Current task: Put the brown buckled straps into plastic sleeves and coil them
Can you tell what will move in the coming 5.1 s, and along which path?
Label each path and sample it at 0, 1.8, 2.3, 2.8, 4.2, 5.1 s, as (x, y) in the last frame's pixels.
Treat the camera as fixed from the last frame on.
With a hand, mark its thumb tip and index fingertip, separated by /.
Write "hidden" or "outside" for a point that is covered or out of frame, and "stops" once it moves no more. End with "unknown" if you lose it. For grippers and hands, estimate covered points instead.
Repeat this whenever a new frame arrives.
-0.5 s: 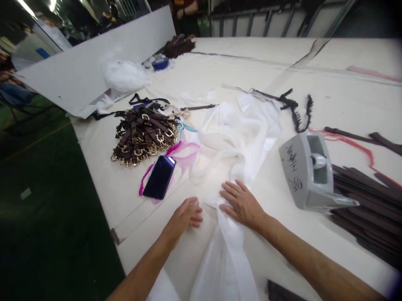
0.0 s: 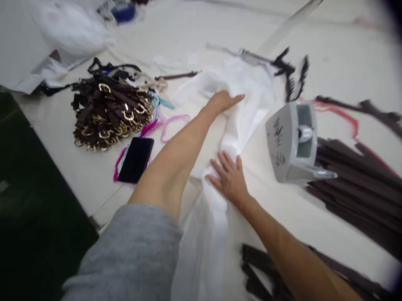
left hand: (236, 106)/(224, 113) (197, 204)/(202, 205) (204, 201)/(198, 192) unknown
right hand: (207, 180)/(209, 165) outside unknown

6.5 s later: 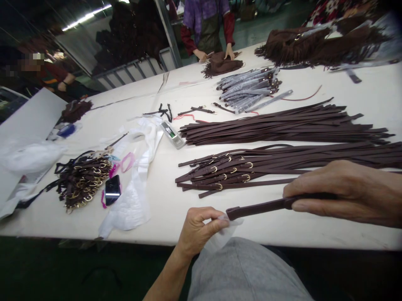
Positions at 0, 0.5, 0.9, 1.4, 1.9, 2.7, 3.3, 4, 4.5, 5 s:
translucent plastic sleeve: (221, 234) (226, 234) (233, 230) (234, 224) (235, 220) (232, 216) (237, 216) (237, 207) (205, 214) hidden
brown buckled strap: hidden (274, 212) (263, 215) (252, 214) (247, 214) (251, 206) (248, 208) (241, 202) (223, 175) hidden
left hand: (227, 222)/(229, 225) (231, 219)/(239, 218) (236, 216)/(239, 226) (250, 237)/(240, 216) (229, 214)/(233, 217) (227, 209)/(231, 212) (231, 209)/(235, 213) (233, 198)/(237, 203) (208, 164)/(209, 169) unknown

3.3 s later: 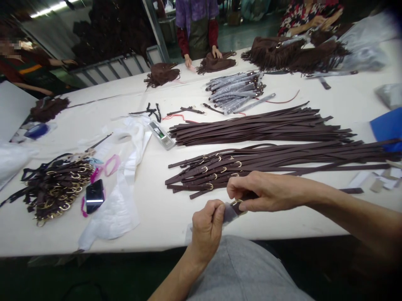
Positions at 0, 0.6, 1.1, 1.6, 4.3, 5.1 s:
translucent plastic sleeve: (227, 215) (227, 206) (195, 216) hidden hidden (87, 270)
brown buckled strap: (237, 207) (231, 201) (212, 175) hidden hidden (88, 267)
left hand: (221, 208)/(225, 212) (223, 198)/(227, 202) (196, 164)/(198, 170) unknown
right hand: (246, 208)/(237, 203) (236, 201)/(242, 196) (246, 153)/(239, 145) unknown

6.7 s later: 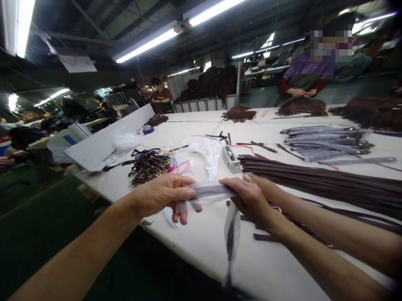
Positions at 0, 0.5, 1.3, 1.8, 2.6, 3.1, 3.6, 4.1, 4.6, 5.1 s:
translucent plastic sleeve: (231, 222) (115, 103) (228, 69) (160, 186) (199, 161) (235, 185) (220, 178) (222, 160) (247, 181) (239, 182)
brown buckled strap: (231, 226) (115, 103) (228, 69) (160, 186) (199, 163) (235, 185) (220, 178) (222, 162) (247, 182) (239, 182)
right hand: (230, 191)/(218, 180) (160, 120)/(154, 119) (242, 44)/(217, 42) (173, 182)/(177, 203) (223, 177)/(210, 164) (242, 163)/(251, 169) (222, 165)/(207, 168) (231, 199)/(225, 208) (261, 174)/(253, 168) (252, 187)/(252, 158)

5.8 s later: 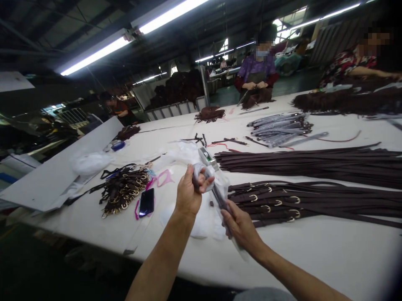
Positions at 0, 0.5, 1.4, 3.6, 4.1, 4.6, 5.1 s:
translucent plastic sleeve: (205, 178) (232, 195) (308, 245) hidden hidden (351, 220) (360, 203)
brown buckled strap: (205, 178) (232, 195) (308, 245) hidden hidden (351, 220) (360, 203)
left hand: (191, 165)/(204, 171) (235, 198)/(236, 203) (322, 283)/(316, 264) unknown
right hand: (223, 211)/(221, 205) (242, 200)/(239, 204) (339, 283)/(313, 248) outside outside outside outside

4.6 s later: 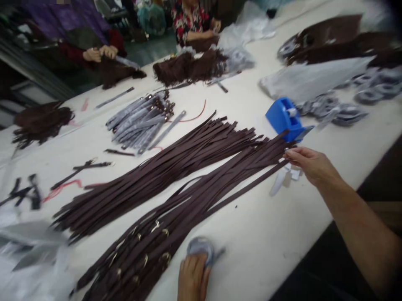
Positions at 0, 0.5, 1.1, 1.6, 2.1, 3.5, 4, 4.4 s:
translucent plastic sleeve: (201, 251) (182, 270) (185, 278) (193, 265) outside (201, 289) (203, 273) (202, 275)
brown buckled strap: (201, 251) (182, 270) (185, 278) (193, 265) outside (201, 289) (203, 273) (202, 275)
white paper strip: (278, 182) (278, 182) (278, 182) (280, 197) (230, 288) (219, 281) (220, 268) (219, 267)
left hand: (209, 266)/(209, 256) (186, 290)/(192, 266) outside/(189, 283) (196, 281)/(195, 266) outside/(184, 293) outside/(208, 294) (212, 290)/(211, 274) (212, 292)/(213, 276)
right hand: (286, 155)/(284, 158) outside (284, 195)/(321, 181) (288, 198)/(315, 186) outside/(218, 251) outside/(234, 264) outside/(229, 273) (221, 300)/outside

